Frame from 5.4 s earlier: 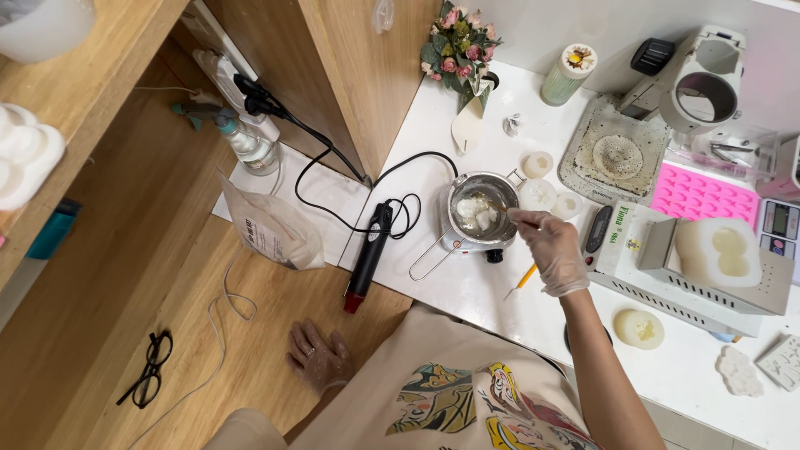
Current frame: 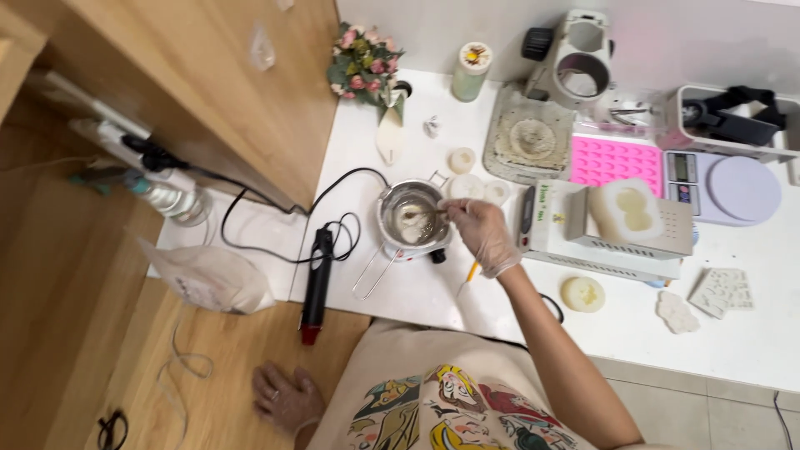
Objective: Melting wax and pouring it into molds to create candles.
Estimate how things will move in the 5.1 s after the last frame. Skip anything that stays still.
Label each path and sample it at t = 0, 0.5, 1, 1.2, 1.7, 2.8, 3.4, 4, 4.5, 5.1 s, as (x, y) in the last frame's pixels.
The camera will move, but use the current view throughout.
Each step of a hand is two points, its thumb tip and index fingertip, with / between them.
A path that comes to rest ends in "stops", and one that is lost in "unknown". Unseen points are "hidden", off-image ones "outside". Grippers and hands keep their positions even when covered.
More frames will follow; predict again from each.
steel melting pot with wire handle: (412, 216) (412, 216) (421, 216) (443, 196) (609, 141) (653, 155) (653, 156) (650, 152) (655, 148) (663, 145)
long gold spoon: (432, 212) (446, 225) (451, 223) (476, 207) (663, 164) (676, 170) (674, 172) (679, 166) (683, 162) (686, 160)
right hand: (449, 210)/(444, 207) (464, 224)/(458, 221) (473, 224)/(465, 219) (499, 209)/(489, 208) (720, 165)/(693, 158) (725, 182)/(707, 172) (720, 185)/(703, 174) (720, 179)/(705, 167) (724, 175)/(708, 164) (728, 175)/(712, 163)

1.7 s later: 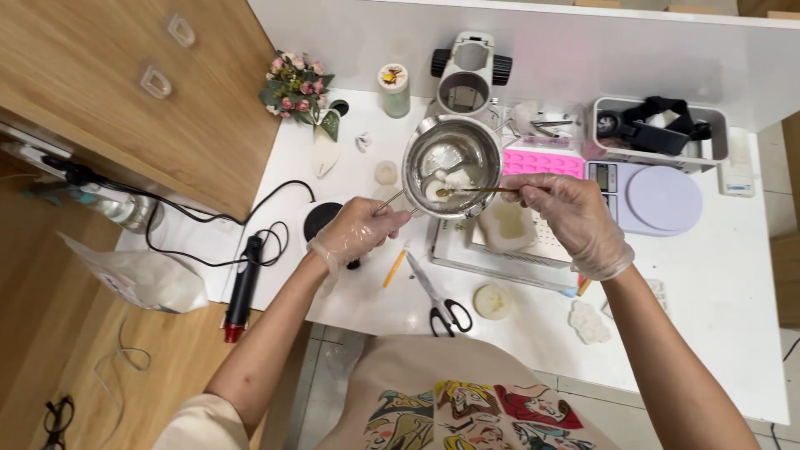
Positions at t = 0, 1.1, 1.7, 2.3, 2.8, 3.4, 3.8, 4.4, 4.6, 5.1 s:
steel melting pot with wire handle: (451, 166) (511, 176) (515, 178) (514, 173) (516, 169) (523, 166) (528, 167) (525, 176) (527, 174) (518, 163)
long gold spoon: (481, 190) (530, 192) (534, 193) (536, 188) (540, 184) (545, 181) (553, 183) (552, 192) (555, 192) (583, 219)
left hand: (407, 216)/(391, 237) (462, 213)/(438, 220) (465, 213)/(443, 216) (461, 207)/(440, 208) (462, 203)/(435, 206) (468, 199)/(444, 203) (474, 200)/(448, 203) (472, 209)/(445, 211) (471, 210)/(445, 213) (468, 203)/(442, 213)
right hand: (527, 192)/(510, 184) (574, 204)/(561, 193) (574, 206)/(561, 194) (573, 201)/(562, 188) (575, 197)/(564, 186) (582, 196)/(570, 184) (589, 198)/(578, 186) (588, 207)/(577, 195) (591, 208)/(580, 195) (634, 214)/(616, 211)

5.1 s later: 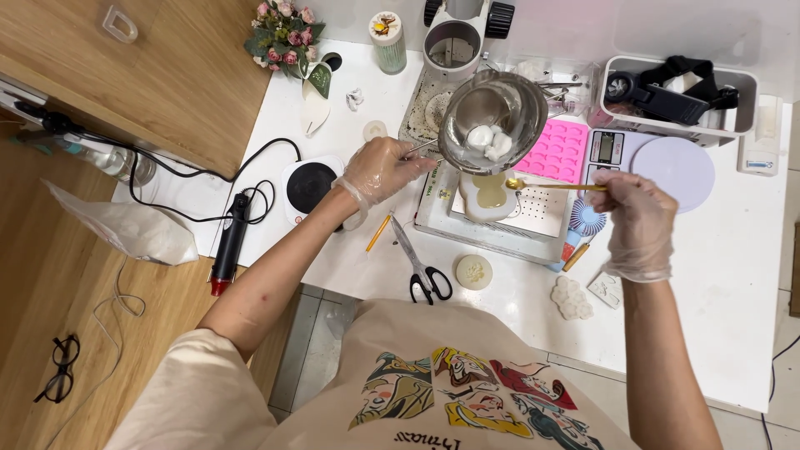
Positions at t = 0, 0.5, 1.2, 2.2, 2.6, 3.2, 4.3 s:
steel melting pot with wire handle: (492, 122) (478, 124) (284, 171) (261, 189) (261, 190) (255, 191) (242, 191)
long gold spoon: (560, 186) (548, 186) (422, 156) (270, 189) (270, 190) (283, 192) (268, 185)
left hand: (435, 166)/(410, 176) (429, 166)/(408, 179) (290, 216)/(290, 237) (288, 234)/(288, 243) (286, 233)/(285, 243) (287, 232)/(286, 243) (264, 243)/(264, 234)
right hand: (614, 181)/(597, 178) (604, 184)/(587, 180) (478, 153)/(465, 148) (277, 185)/(278, 182) (273, 185)/(273, 182) (285, 174)/(294, 179) (271, 187)/(277, 181)

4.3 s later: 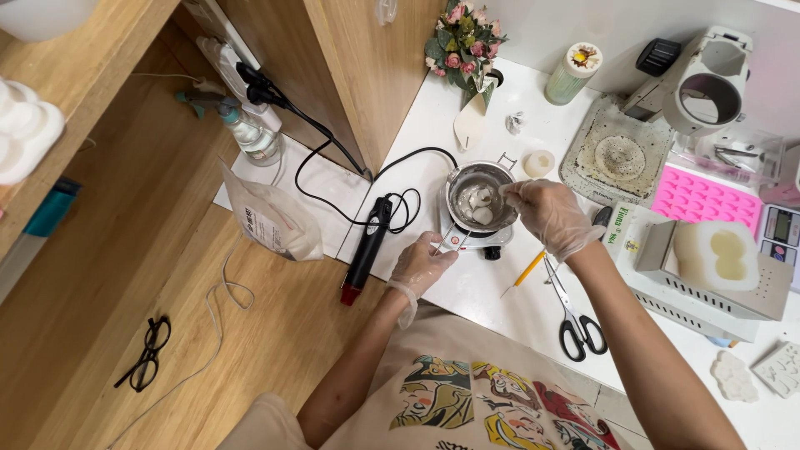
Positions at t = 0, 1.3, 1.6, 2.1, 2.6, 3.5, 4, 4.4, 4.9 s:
right hand: (504, 199)/(504, 193) (489, 194)/(487, 191) (495, 195)/(493, 193) (497, 198)/(497, 196) (497, 201)/(495, 197) (494, 199)/(494, 197) (489, 202)/(492, 202) (499, 198)/(499, 200) (499, 205)/(496, 202)

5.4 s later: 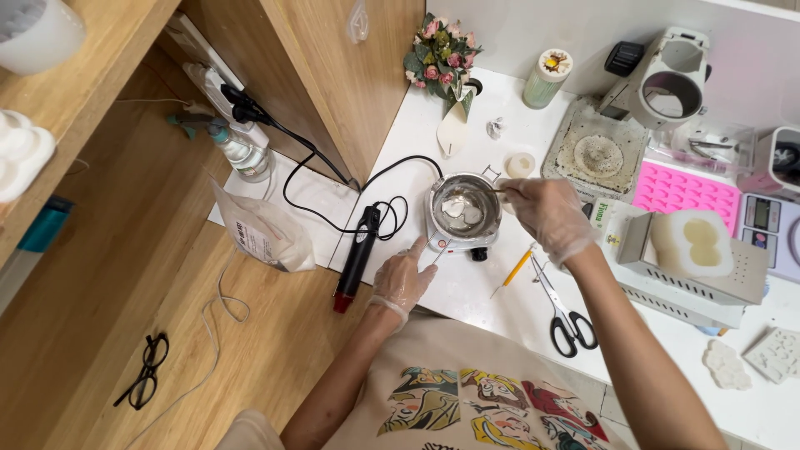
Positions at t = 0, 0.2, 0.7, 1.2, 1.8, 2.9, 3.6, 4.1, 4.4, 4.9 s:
steel melting pot with wire handle: (464, 207) (464, 207) (464, 207) (464, 207) (476, 210) (728, 189) (750, 202) (764, 205) (765, 205) (758, 208)
long gold spoon: (492, 191) (510, 205) (510, 219) (518, 229) (575, 239) outside outside outside outside outside
left hand: (434, 268)/(419, 237) (433, 271)/(410, 239) (424, 272)/(401, 249) (443, 265)/(417, 245) (472, 255)/(470, 266) (710, 228)/(672, 230) (719, 229)/(686, 224) (732, 226)/(699, 223) (733, 228)/(701, 224) (723, 228)/(695, 224)
right hand: (506, 197)/(503, 190) (529, 213)/(522, 204) (541, 232)/(531, 225) (552, 246)/(540, 235) (615, 254)/(596, 243) outside outside outside outside outside

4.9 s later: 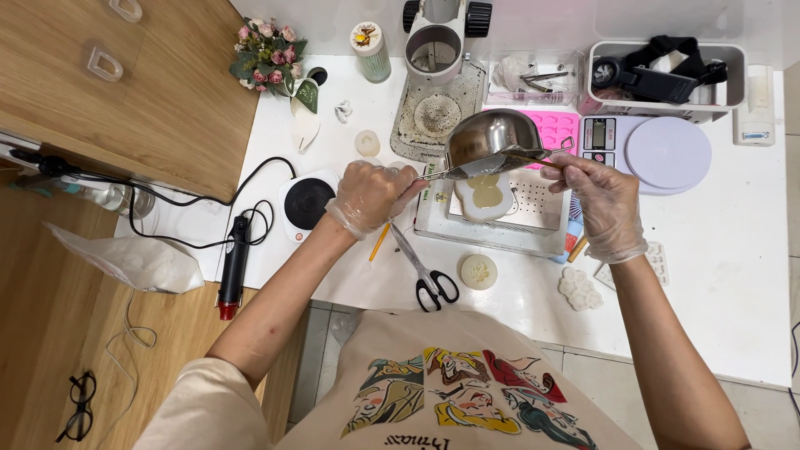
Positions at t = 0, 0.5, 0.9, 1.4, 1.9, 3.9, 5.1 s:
steel melting pot with wire handle: (495, 144) (495, 138) (493, 148) (449, 130) (326, 174) hidden (255, 226)
long gold spoon: (534, 159) (536, 154) (530, 164) (521, 147) (387, 157) hidden (282, 222)
left hand: (424, 181)/(401, 183) (423, 180)/(399, 183) (428, 189)/(404, 192) (414, 183)/(399, 198) (320, 226)/(324, 235) (305, 440)/(311, 437) (339, 335)/(342, 330)
right hand: (565, 170)/(554, 159) (570, 163)/(559, 153) (563, 174)/(555, 161) (574, 160)/(559, 152) (459, 156)/(444, 151) (315, 318)/(315, 316) (385, 304)/(389, 294)

